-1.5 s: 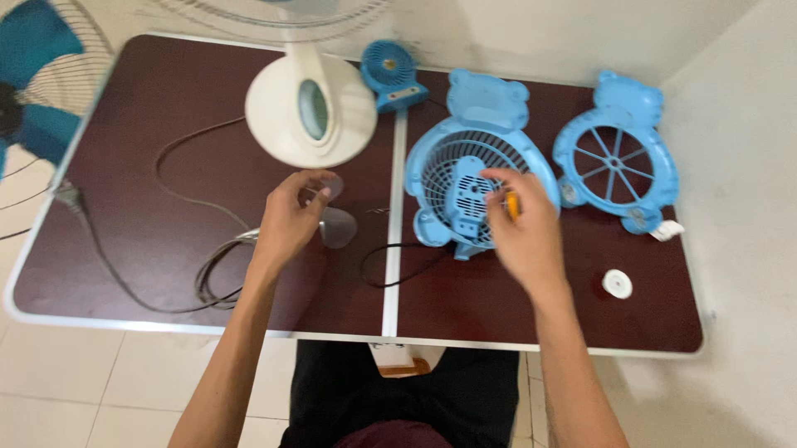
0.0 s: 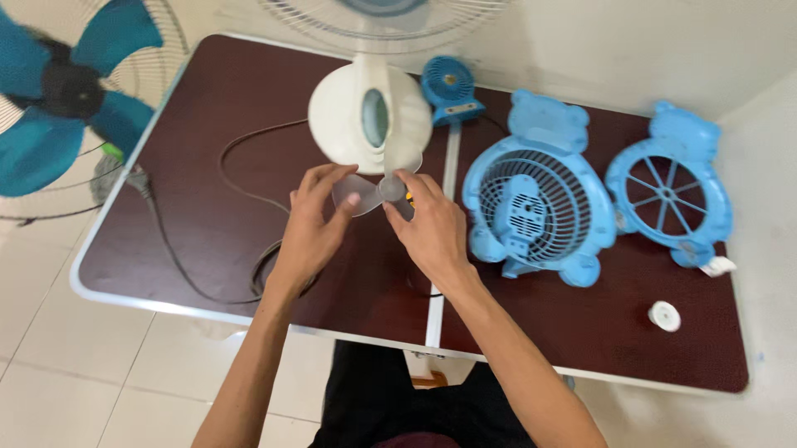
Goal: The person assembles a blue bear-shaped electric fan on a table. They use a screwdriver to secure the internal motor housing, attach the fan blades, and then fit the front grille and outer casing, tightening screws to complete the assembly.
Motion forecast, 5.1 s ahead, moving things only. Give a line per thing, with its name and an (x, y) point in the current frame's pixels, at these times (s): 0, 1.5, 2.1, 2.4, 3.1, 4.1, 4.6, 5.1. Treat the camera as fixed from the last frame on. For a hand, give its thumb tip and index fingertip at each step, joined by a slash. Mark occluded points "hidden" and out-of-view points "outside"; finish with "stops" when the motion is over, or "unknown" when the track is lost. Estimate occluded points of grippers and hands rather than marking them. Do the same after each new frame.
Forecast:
translucent gray fan blade: (391, 189) (544, 201) (548, 197) (544, 200) (544, 195) (542, 198) stops
yellow and black screwdriver: (410, 197) (569, 212) (570, 214) (566, 216) stops
left hand: (355, 200)/(356, 168) (521, 191)/(544, 166) (529, 171)/(537, 147) (529, 173)/(537, 154) (536, 176)/(543, 162) (532, 199)/(537, 184) stops
right hand: (387, 205)/(398, 172) (547, 217)/(553, 188) (546, 215)/(558, 187) (542, 215)/(548, 189) (546, 210)/(552, 181) (545, 217)/(550, 188) (555, 209)/(552, 196) (554, 211)/(550, 199)

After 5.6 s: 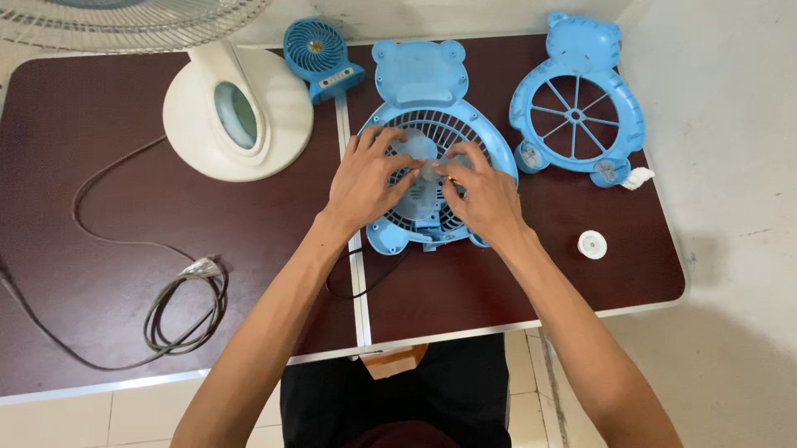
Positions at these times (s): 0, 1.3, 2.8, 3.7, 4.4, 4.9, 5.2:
yellow and black screwdriver: (455, 182) (490, 165) hidden (526, 188) (624, 195) (616, 190) (611, 188)
left hand: (415, 176)/(418, 166) (405, 147)/(403, 122) (403, 139)/(411, 127) (381, 192)/(396, 173) (546, 174)/(564, 163) (551, 186)/(564, 161) (562, 178)/(561, 165)
right hand: (444, 184)/(437, 172) (477, 181)/(458, 149) (483, 182)/(471, 172) (512, 199)/(516, 160) (602, 206)/(617, 176) (594, 193)/(607, 166) (598, 185)/(606, 167)

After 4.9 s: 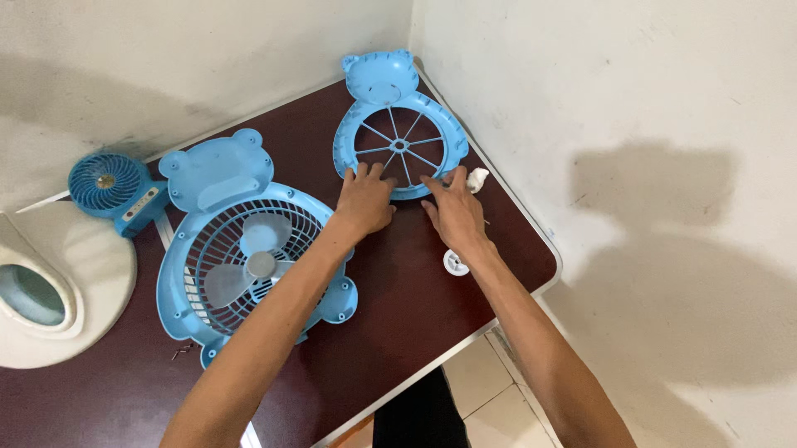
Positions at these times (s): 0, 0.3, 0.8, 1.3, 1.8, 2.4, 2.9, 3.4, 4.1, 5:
yellow and black screwdriver: (436, 200) (435, 197) (460, 196) (393, 277) (357, 293) (305, 316) (247, 339) (230, 367) (352, 255) (345, 249)
blue bear-face front grille: (396, 133) (398, 131) (335, 114) (271, 156) (248, 167) (198, 180) (193, 219) (234, 241) (254, 240) (260, 238)
left hand: (391, 212)/(393, 184) (396, 201)/(391, 189) (341, 221)/(336, 196) (257, 310)/(256, 257) (199, 310)/(195, 264) (83, 314)/(110, 267) (134, 314)/(84, 273) (177, 315)/(144, 258) (178, 284)/(151, 253) (197, 277)/(161, 250)
right hand: (425, 206)/(425, 178) (423, 199)/(423, 180) (432, 172)/(447, 151) (357, 236)/(341, 232) (331, 250)/(312, 232) (225, 328)/(239, 287) (201, 364)/(219, 328) (189, 398)/(210, 347) (314, 261)/(338, 231) (314, 246)/(334, 224)

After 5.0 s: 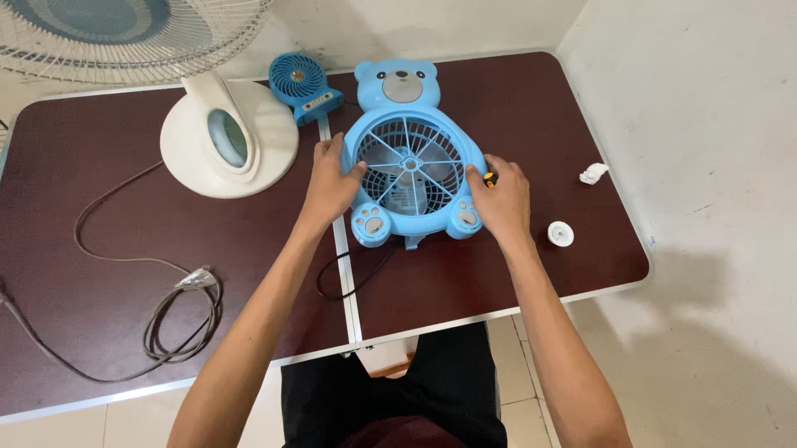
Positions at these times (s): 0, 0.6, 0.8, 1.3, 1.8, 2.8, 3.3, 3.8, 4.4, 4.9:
yellow and black screwdriver: (489, 179) (485, 180) (484, 180) (495, 173) (504, 209) (488, 213) (482, 225) hidden hidden (476, 233)
left hand: (363, 163)/(340, 134) (351, 150)/(340, 128) (350, 153)/(340, 130) (342, 150)/(342, 154) (347, 154)/(342, 159) (372, 197)/(325, 158) (374, 249)/(374, 184) (373, 236)/(388, 203) (382, 243)/(389, 189) (373, 242)/(388, 200)
right hand: (470, 166)/(485, 157) (467, 167)/(479, 152) (465, 165)/(480, 149) (477, 157)/(475, 162) (475, 163)/(471, 175) (453, 195)/(482, 172) (440, 244)/(470, 170) (437, 242)/(455, 194) (444, 224)/(455, 184) (439, 229)/(450, 189)

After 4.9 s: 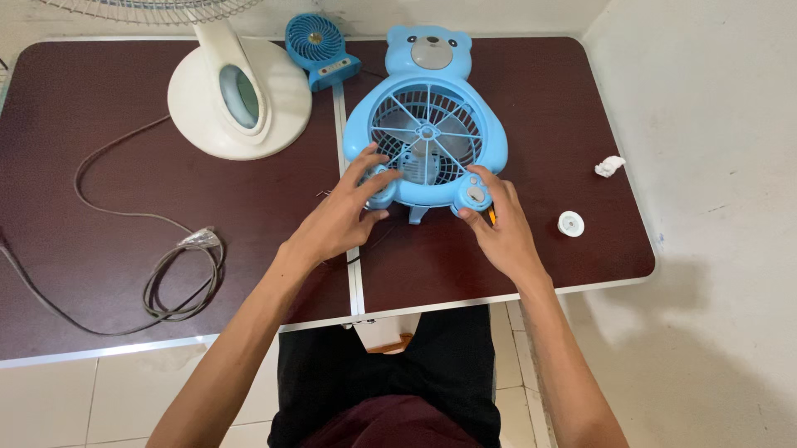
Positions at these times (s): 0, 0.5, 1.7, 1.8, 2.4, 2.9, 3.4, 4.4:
yellow and black screwdriver: (492, 215) (492, 212) (493, 214) (494, 213) (494, 204) (495, 198) (524, 177) (522, 180)
left hand: (386, 217)/(405, 174) (385, 220)/(400, 181) (388, 212)/(402, 176) (388, 213)/(402, 178) (369, 201)/(399, 169) (373, 201)/(405, 166) (368, 144)/(357, 110) (360, 126)/(357, 125)
right hand: (455, 209)/(467, 168) (452, 212)/(465, 171) (454, 210)/(466, 168) (454, 212)/(466, 169) (452, 221)/(471, 161) (455, 211)/(459, 170) (489, 159)/(507, 127) (489, 128)/(487, 133)

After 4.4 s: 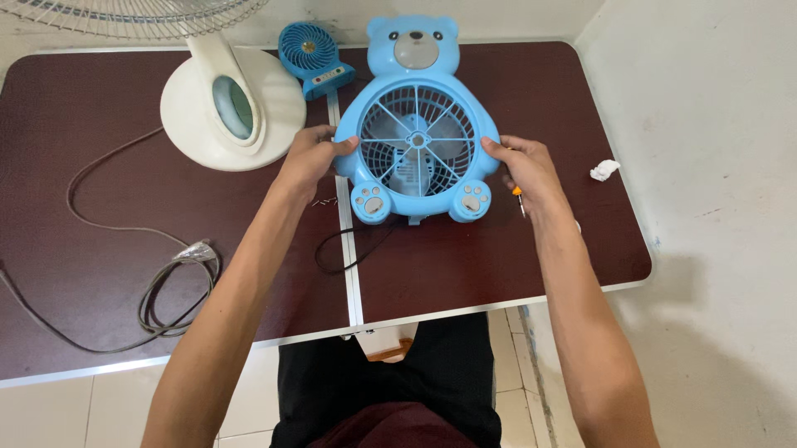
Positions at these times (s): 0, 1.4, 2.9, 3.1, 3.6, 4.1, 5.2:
translucent gray fan blade: (416, 142) (491, 125) hidden hidden hidden hidden hidden
yellow and black screwdriver: (517, 190) (595, 145) hidden hidden hidden (532, 154) (501, 194)
blue fan rear housing with cage: (416, 142) (491, 125) (463, 114) (438, 132) (428, 157) (420, 156) (427, 146)
blue bear-face front grille: (416, 127) (488, 114) (408, 117) (390, 141) (382, 190) (389, 215) (419, 214)
left hand: (354, 139)/(352, 138) (424, 141)/(414, 124) (398, 119)/(407, 136) (379, 139)/(390, 159) (383, 185)/(383, 186) (368, 183)/(364, 170) (408, 216)/(359, 156)
right hand: (483, 140)/(481, 145) (561, 129)/(569, 114) (438, 164)/(453, 126) (408, 183)/(412, 152) (389, 227)/(386, 202) (514, 140)/(507, 128) (485, 198)/(485, 191)

